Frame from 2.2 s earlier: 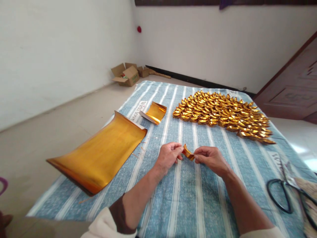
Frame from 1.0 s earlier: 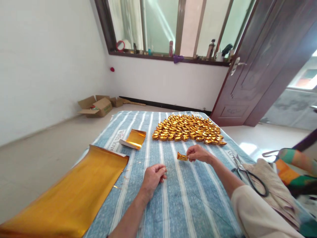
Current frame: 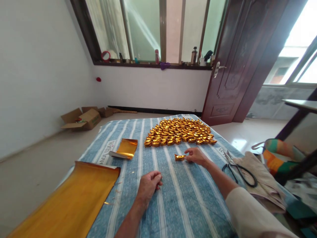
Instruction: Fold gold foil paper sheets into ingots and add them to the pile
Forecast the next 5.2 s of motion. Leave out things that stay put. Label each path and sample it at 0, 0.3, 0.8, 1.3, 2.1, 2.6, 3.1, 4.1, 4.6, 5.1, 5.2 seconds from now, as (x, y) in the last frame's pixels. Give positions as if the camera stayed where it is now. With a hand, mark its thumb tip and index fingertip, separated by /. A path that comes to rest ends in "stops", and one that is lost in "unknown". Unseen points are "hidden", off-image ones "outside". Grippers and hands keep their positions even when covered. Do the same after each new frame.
folded gold foil ingot: (179, 157) (180, 157) (183, 157) (176, 160) (183, 158) (190, 145) (187, 143) (183, 141) hidden hidden hidden
left hand: (162, 175)/(162, 175) (166, 174)/(165, 176) (175, 169)/(174, 169) (176, 170)/(176, 166) (179, 174)/(181, 166) (179, 172)/(180, 171) (179, 175)/(181, 173) (180, 174)/(180, 173) (181, 176)/(180, 175) (161, 166)/(161, 160) (154, 163)/(150, 155)
right hand: (185, 158)/(184, 156) (185, 158)/(184, 159) (188, 157)/(188, 159) (182, 160)/(182, 161) (184, 161)/(183, 160) (192, 143)/(193, 142) unknown

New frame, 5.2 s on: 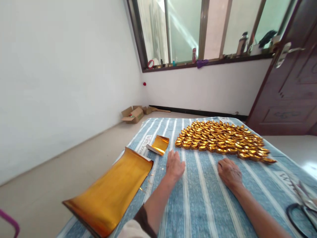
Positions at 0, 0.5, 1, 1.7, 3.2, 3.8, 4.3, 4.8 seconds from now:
small gold foil sheet: (160, 145) (160, 145) (163, 148) (162, 148) (200, 174) (198, 169) (198, 172) (196, 171)
left hand: (184, 162)/(180, 153) (180, 157)/(169, 152) (179, 162)/(173, 159) (179, 162)/(172, 160) (186, 174)/(186, 167) (184, 170)/(184, 170) (186, 180)/(188, 179) (187, 183)/(185, 185)
right hand: (220, 164)/(219, 168) (220, 164)/(219, 167) (221, 164)/(219, 167) (222, 163)/(220, 167) (208, 171)/(209, 175) (210, 168)/(211, 169) (214, 177)/(212, 178) (213, 183)/(212, 184)

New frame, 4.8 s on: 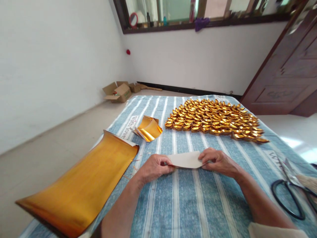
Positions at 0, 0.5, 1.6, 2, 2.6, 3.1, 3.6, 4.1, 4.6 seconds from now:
left hand: (175, 170)/(173, 172) (182, 169)/(182, 161) (206, 197)/(196, 168) (205, 194)/(195, 166) (205, 193)/(195, 166) (206, 193)/(196, 166) (203, 193)/(195, 165) (204, 193)/(196, 161) (199, 196)/(195, 163)
right hand: (203, 166)/(202, 167) (199, 161)/(200, 165) (199, 158)/(199, 153) (198, 157)/(198, 157) (198, 157)/(197, 158) (198, 157)/(197, 159) (196, 159)/(193, 161) (196, 161)/(186, 157) (195, 162)/(186, 157)

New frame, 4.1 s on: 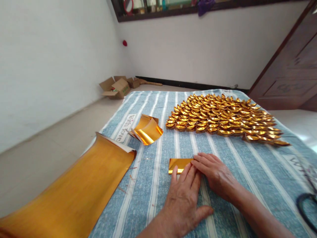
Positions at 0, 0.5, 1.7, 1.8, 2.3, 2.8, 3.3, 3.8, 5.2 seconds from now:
left hand: (214, 210)/(204, 170) (208, 212)/(203, 171) (200, 200)/(195, 167) (200, 200)/(195, 167) (199, 200)/(194, 166) (200, 200)/(194, 166) (199, 201)/(195, 169) (200, 201)/(196, 170) (183, 170)/(185, 161)
right hand: (203, 169)/(191, 163) (202, 169)/(191, 163) (202, 170)/(191, 165) (201, 170)/(191, 165) (202, 169)/(191, 165) (196, 167)/(191, 164) (203, 168)/(198, 157) (212, 164)/(207, 154) (198, 169)/(194, 159)

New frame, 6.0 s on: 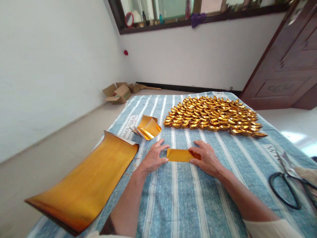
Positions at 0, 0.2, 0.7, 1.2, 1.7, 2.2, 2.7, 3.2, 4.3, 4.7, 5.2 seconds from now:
small gold foil sheet: (182, 155) (182, 155) (186, 155) (188, 154) stops
left hand: (166, 160)/(170, 147) (166, 160)/(170, 148) (167, 162)/(175, 155) (173, 167)/(179, 161) (177, 169)/(180, 165) (176, 162)/(179, 163) (178, 161)/(177, 165) (180, 163)/(182, 164) (190, 180)/(188, 164) stops
right hand: (191, 160)/(188, 151) (191, 160)/(188, 151) (195, 158)/(192, 150) (199, 152)/(195, 150) (183, 165)/(185, 167) (185, 162)/(187, 168) (187, 160)/(189, 168) (188, 159)/(189, 166) stops

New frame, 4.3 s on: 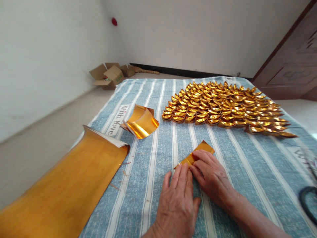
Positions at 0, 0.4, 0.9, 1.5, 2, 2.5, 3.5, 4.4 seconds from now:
right hand: (193, 164)/(193, 171) (193, 164)/(193, 171) (193, 164)/(193, 171) (194, 164)/(193, 172) (193, 164)/(193, 171) (193, 165)/(194, 170) (193, 165)/(194, 171) (200, 161)/(194, 164)

